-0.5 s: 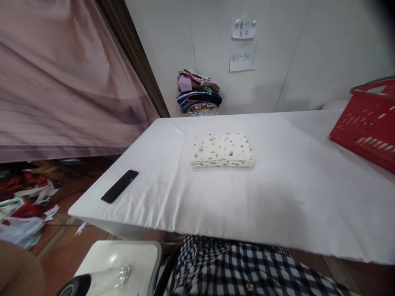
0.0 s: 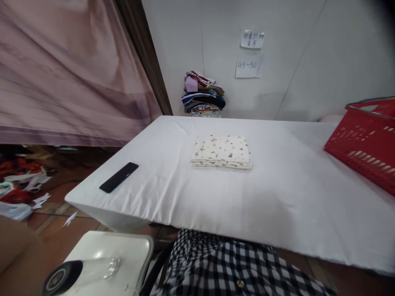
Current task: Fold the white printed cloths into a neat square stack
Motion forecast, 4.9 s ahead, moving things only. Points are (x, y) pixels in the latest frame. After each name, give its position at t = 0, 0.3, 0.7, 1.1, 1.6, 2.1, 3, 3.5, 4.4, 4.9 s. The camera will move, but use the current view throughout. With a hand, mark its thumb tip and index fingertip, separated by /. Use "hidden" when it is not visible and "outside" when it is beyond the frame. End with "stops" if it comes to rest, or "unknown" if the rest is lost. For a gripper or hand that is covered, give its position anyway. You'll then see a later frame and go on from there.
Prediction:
stack of folded white printed cloths: (221, 151) (221, 151) (221, 151) (220, 151) (224, 171) (224, 172) (225, 167) stops

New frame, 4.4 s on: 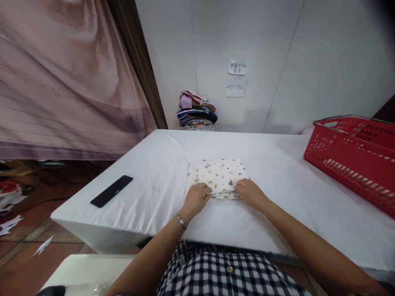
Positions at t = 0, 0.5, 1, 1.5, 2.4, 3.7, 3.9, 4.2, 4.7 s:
left hand: (211, 195)/(212, 193) (211, 194)/(211, 196) (212, 193)/(212, 195) (209, 194)/(211, 194) (200, 199)/(203, 197) (193, 185)/(186, 180) (194, 188)/(187, 181) (195, 187)/(187, 181) (191, 191)/(182, 178)
right hand: (241, 190)/(237, 194) (239, 192)/(235, 194) (247, 190)/(242, 191) (247, 193)/(242, 194) (249, 197)/(243, 193) (244, 180)/(248, 171) (247, 179)/(250, 170) (244, 178)/(245, 167) (214, 193)/(214, 183)

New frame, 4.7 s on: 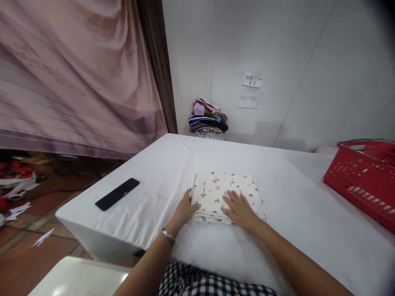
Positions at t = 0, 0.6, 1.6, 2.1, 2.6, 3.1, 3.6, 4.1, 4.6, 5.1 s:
stack of folded white printed cloths: (226, 197) (224, 197) (230, 194) (238, 184) stops
left hand: (198, 204)/(190, 188) (197, 201)/(190, 189) (201, 177)/(198, 165) (210, 170)/(209, 169) (230, 199)/(230, 197) (231, 205)/(236, 207) (229, 205)/(236, 204) (232, 202)/(230, 207) (231, 206)/(230, 208) (229, 210)/(235, 207)
right hand: (224, 210)/(223, 198) (222, 194)/(222, 186) (244, 181)/(247, 180) (260, 180)/(260, 184) (265, 182)/(262, 179) (261, 198)/(254, 195) (260, 199)/(254, 197) stops

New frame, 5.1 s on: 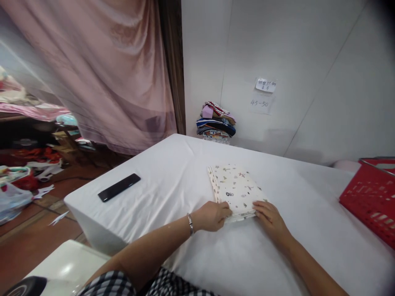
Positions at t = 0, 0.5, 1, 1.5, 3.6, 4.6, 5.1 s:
stack of folded white printed cloths: (235, 190) (236, 190) (235, 191) (237, 191) (241, 200) stops
left hand: (223, 220)/(229, 217) (225, 214)/(223, 215) (221, 217)/(219, 222) (224, 214)/(222, 221) (218, 169)/(216, 171) (217, 191)/(213, 195) (215, 194)/(213, 198)

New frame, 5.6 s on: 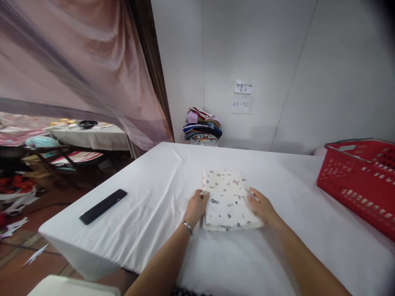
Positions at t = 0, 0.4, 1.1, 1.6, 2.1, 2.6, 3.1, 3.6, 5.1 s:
stack of folded white printed cloths: (228, 198) (222, 203) (222, 206) (221, 208) (220, 207) (221, 207) (220, 202) stops
left hand: (208, 194)/(204, 192) (201, 193)/(199, 189) (200, 194)/(199, 196) (201, 195)/(200, 197) (201, 195)/(200, 197) (200, 195)/(200, 197) (200, 195)/(200, 197) (200, 195)/(200, 197) (198, 213)/(196, 201)
right hand: (248, 196)/(248, 188) (243, 210)/(242, 199) (213, 175)/(211, 172) (206, 175)/(206, 173) (206, 176)/(206, 175) (207, 180)/(208, 177) (205, 199)/(203, 191) (203, 223)/(201, 212) (245, 218)/(248, 203)

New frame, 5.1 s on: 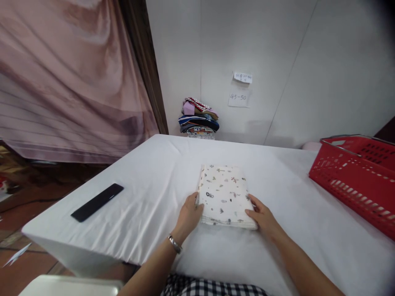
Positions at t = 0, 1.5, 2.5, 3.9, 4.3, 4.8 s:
stack of folded white printed cloths: (224, 194) (226, 197) (234, 190) stops
left hand: (201, 206)/(199, 194) (212, 180)/(205, 179) (212, 195)/(208, 189) (203, 203)/(203, 206) (202, 205)/(203, 210) (202, 211)/(202, 214)
right hand: (248, 208)/(249, 195) (245, 193)/(247, 182) (244, 197)/(239, 191) (214, 203)/(213, 206) (210, 207)/(209, 210) (209, 209)/(209, 209)

